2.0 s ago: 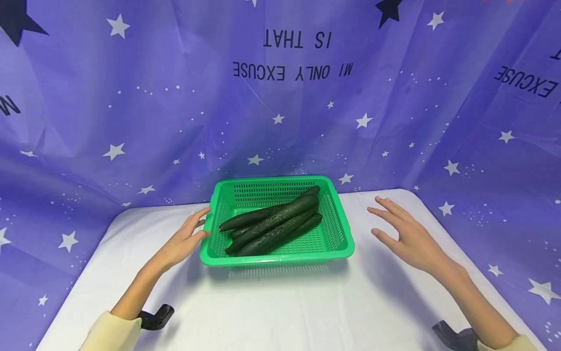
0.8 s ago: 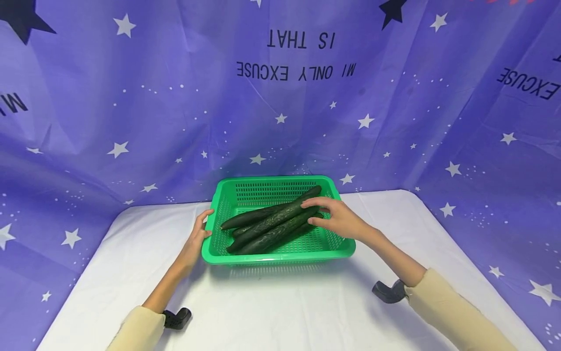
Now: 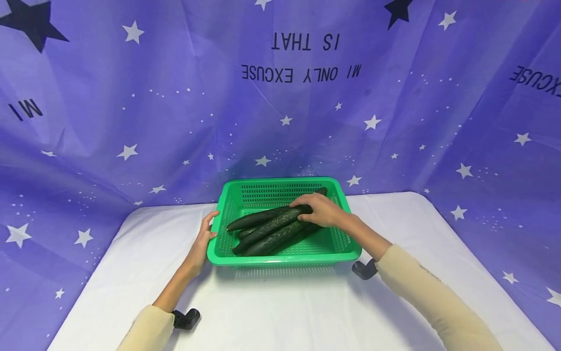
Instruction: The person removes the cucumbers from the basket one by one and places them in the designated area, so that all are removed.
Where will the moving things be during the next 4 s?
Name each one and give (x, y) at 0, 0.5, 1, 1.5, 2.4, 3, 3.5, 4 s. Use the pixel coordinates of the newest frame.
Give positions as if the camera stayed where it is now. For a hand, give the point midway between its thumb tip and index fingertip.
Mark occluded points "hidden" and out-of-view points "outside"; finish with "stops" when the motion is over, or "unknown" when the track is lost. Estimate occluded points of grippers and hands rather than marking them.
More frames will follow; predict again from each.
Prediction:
dark green cucumber: (281, 221) (281, 222) (279, 222) (296, 193) (385, 212) (386, 234) stops
right hand: (292, 213) (287, 217) (288, 217) (314, 196) (385, 212) (385, 233) stops

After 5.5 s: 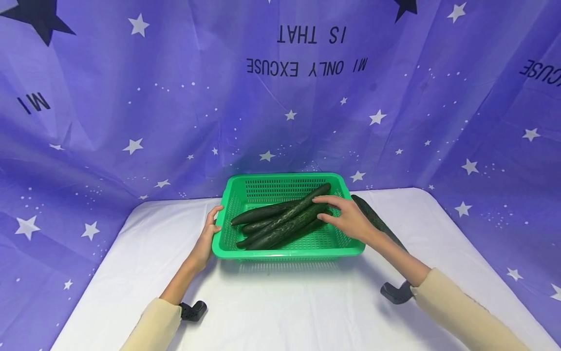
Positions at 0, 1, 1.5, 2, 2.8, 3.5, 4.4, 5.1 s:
dark green cucumber: (291, 225) (288, 227) (287, 218) (292, 184) (358, 186) (403, 216) (404, 233) (400, 236)
right hand: (315, 211) (292, 226) (294, 216) (302, 190) (360, 188) (398, 210) (395, 221) (392, 225)

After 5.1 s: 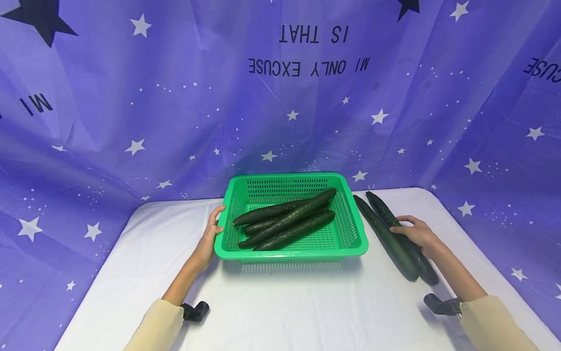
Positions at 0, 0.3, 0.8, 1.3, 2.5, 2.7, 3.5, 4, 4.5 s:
dark green cucumber: (289, 216) (289, 216) (289, 216) (289, 216) (289, 218) (289, 218) (291, 218) (292, 209) (310, 195)
right hand: (395, 225) (394, 224) (371, 205) (328, 204) (300, 210) (299, 213) (299, 214) (302, 206) (325, 197)

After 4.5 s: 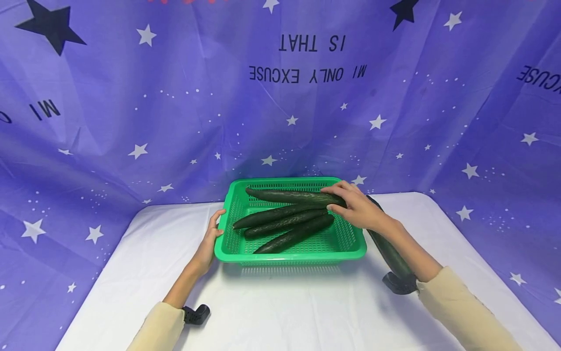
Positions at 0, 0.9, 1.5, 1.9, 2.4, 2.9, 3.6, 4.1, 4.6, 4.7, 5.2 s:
dark green cucumber: (309, 198) (394, 208) (419, 226) (422, 234) (415, 239) stops
right hand: (324, 200) (403, 216) (421, 228) (422, 233) (416, 236) (413, 238) (377, 213) (327, 220) (307, 226) stops

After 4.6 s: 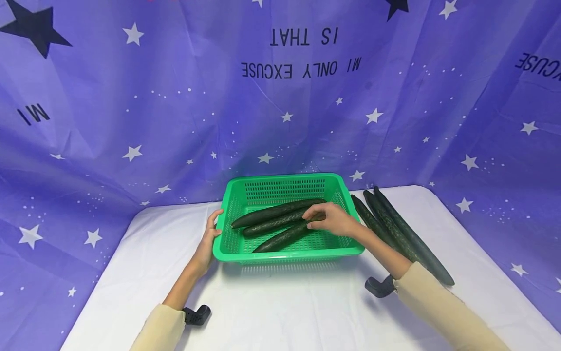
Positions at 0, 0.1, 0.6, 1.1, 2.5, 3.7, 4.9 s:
dark green cucumber: (294, 233) (294, 233) (294, 233) (294, 233) (287, 226) (349, 192) (429, 218)
right hand: (305, 224) (303, 224) (301, 223) (301, 228) (298, 222) (367, 197) (434, 222)

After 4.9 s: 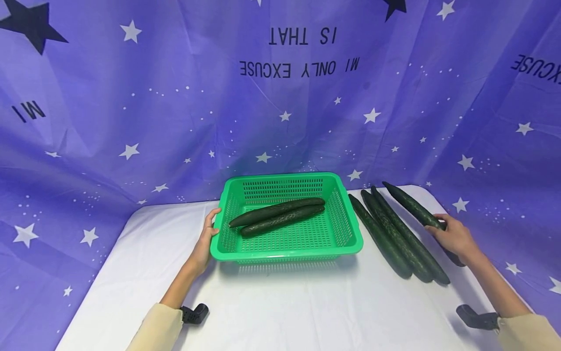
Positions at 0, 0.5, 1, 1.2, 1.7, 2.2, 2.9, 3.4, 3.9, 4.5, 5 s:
dark green cucumber: (426, 217) (422, 226) stops
right hand: (430, 222) (424, 229) (421, 230) (423, 226) (404, 210) (351, 206) (288, 194) (277, 197) (277, 204) (274, 210) (274, 211)

